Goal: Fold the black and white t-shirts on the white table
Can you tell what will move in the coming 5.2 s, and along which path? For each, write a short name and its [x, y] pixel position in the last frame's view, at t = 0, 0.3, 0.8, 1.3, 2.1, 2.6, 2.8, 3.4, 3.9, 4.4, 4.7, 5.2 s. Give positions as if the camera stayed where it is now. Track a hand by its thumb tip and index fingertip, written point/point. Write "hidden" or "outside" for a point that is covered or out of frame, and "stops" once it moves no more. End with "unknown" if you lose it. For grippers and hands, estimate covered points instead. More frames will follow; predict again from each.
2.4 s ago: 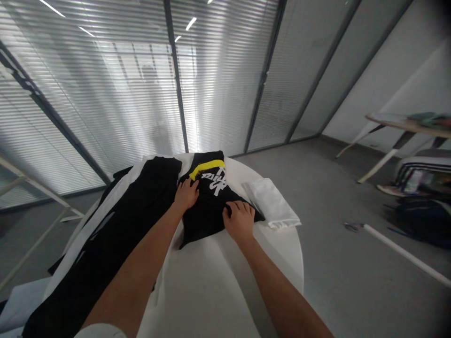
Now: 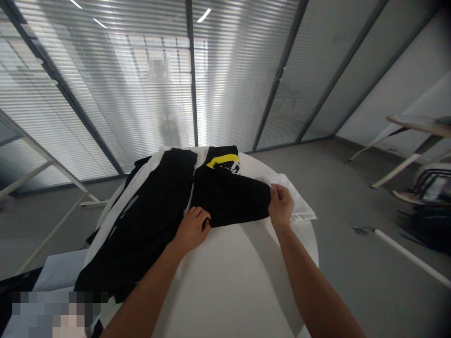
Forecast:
left hand: [207, 222]/[211, 220] [212, 225]/[214, 219] [209, 217]/[210, 219] [209, 225]/[214, 217] [210, 225]/[212, 218] [215, 230]/[216, 217] [215, 243]/[215, 215] [191, 207]/[194, 203] [191, 231]/[199, 225] [193, 225]/[197, 224] [194, 212]/[196, 213] [214, 217]/[219, 209]
right hand: [274, 187]/[271, 184] [249, 202]/[252, 183] [284, 189]/[276, 186] [255, 212]/[244, 199] [277, 196]/[272, 186] [287, 198]/[283, 191] [284, 192]/[281, 188] [279, 190]/[276, 190] [289, 195]/[284, 190] [293, 202]/[290, 192] [257, 206]/[254, 200] [212, 233]/[216, 229]

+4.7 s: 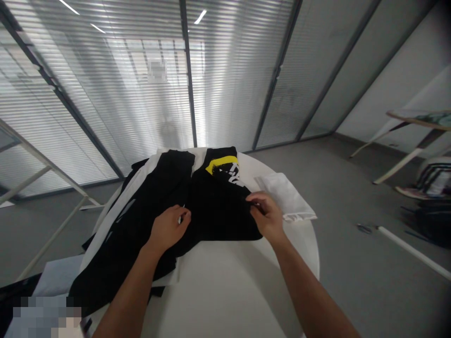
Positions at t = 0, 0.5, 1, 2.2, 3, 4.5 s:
black t-shirt with yellow and white print: [218, 200] [218, 198] [214, 200] [212, 203] stops
left hand: [190, 215]/[193, 216] [210, 219]/[215, 211] [202, 233]/[212, 223] [205, 216]/[205, 201] [198, 212]/[195, 203] [191, 210]/[197, 207]
right hand: [253, 207]/[250, 200] [208, 236]/[212, 232] [228, 213]/[228, 203] [218, 226]/[212, 226] [216, 227]/[208, 225] [225, 238]/[220, 210]

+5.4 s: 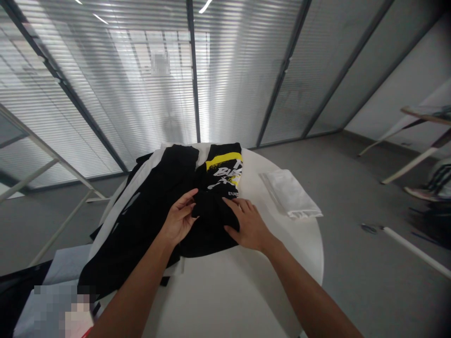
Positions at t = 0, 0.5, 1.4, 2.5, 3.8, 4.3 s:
left hand: [196, 205]/[196, 191] [192, 205]/[191, 192] [192, 230]/[190, 237] [192, 258]/[193, 254] [232, 266]/[232, 254] [221, 263]/[223, 261]
right hand: [229, 226]/[225, 198] [246, 224]/[241, 201] [254, 250]/[227, 224] [239, 256]/[235, 247] [242, 214]/[242, 214] [242, 214]/[238, 209]

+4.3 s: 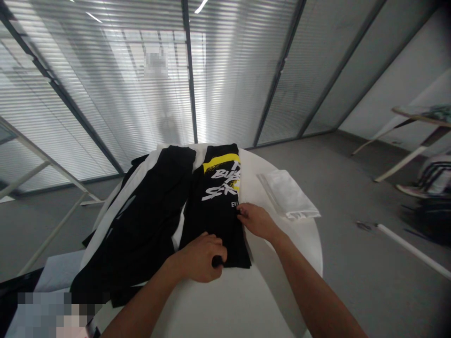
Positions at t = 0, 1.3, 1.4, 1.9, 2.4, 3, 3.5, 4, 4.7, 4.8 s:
black t-shirt with yellow and white print: [214, 206] [214, 208] [214, 208] [214, 210] [216, 211] [217, 212] [219, 215] [222, 229] [224, 240] [225, 245]
left hand: [220, 268]/[222, 266] [239, 282]/[242, 258] [239, 278]/[244, 264] [237, 281]/[246, 276] [196, 216]/[193, 205] [194, 223]/[204, 219] [195, 220]/[199, 209] [201, 222]/[205, 213] [203, 219]/[203, 216] [201, 217]/[200, 223]
right hand: [240, 216]/[237, 211] [244, 211]/[238, 206] [243, 211]/[238, 207] [242, 208]/[238, 199] [241, 208]/[238, 197] [248, 214]/[237, 203] [241, 211]/[239, 202] [245, 212]/[242, 210] [248, 215]/[240, 212] [248, 217]/[240, 216]

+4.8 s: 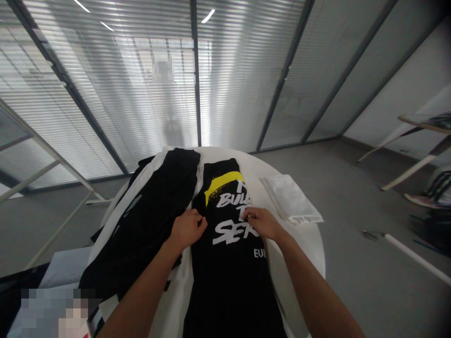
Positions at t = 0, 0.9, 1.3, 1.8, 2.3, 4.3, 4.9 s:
black t-shirt with yellow and white print: [228, 246] [227, 248] [228, 247] [228, 248] [226, 249] [226, 232] [225, 223]
left hand: [205, 218]/[203, 223] [204, 200]/[203, 204] [205, 197]/[203, 199] [201, 200]/[201, 194] [208, 204]/[207, 201] [209, 174]/[209, 170] [211, 169]/[208, 166]
right hand: [251, 219]/[243, 219] [247, 214]/[244, 214] [247, 214]/[243, 214] [247, 214]/[244, 215] [248, 215]/[241, 207] [241, 171]/[241, 172] [246, 166]/[247, 164]

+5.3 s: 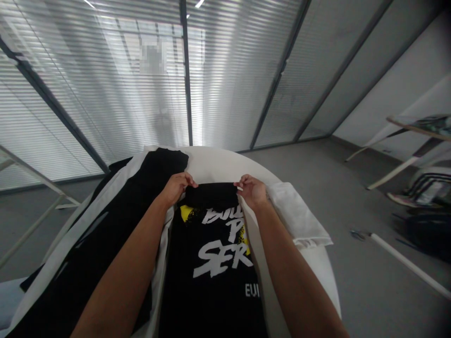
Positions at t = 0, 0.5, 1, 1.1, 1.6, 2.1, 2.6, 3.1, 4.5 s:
left hand: [190, 184]/[192, 183] [195, 184]/[194, 178] [193, 187]/[198, 182] [191, 188]/[198, 181] [210, 192]/[208, 180] [195, 185]/[187, 178] [194, 187]/[192, 183] [194, 177]/[191, 171] [193, 189]/[196, 183]
right hand: [244, 182]/[243, 182] [236, 187]/[234, 178] [233, 193]/[234, 188] [235, 194]/[235, 189] [234, 202]/[232, 190] [236, 187]/[240, 180] [232, 190]/[232, 192] [238, 179]/[240, 178] [229, 188]/[230, 191]

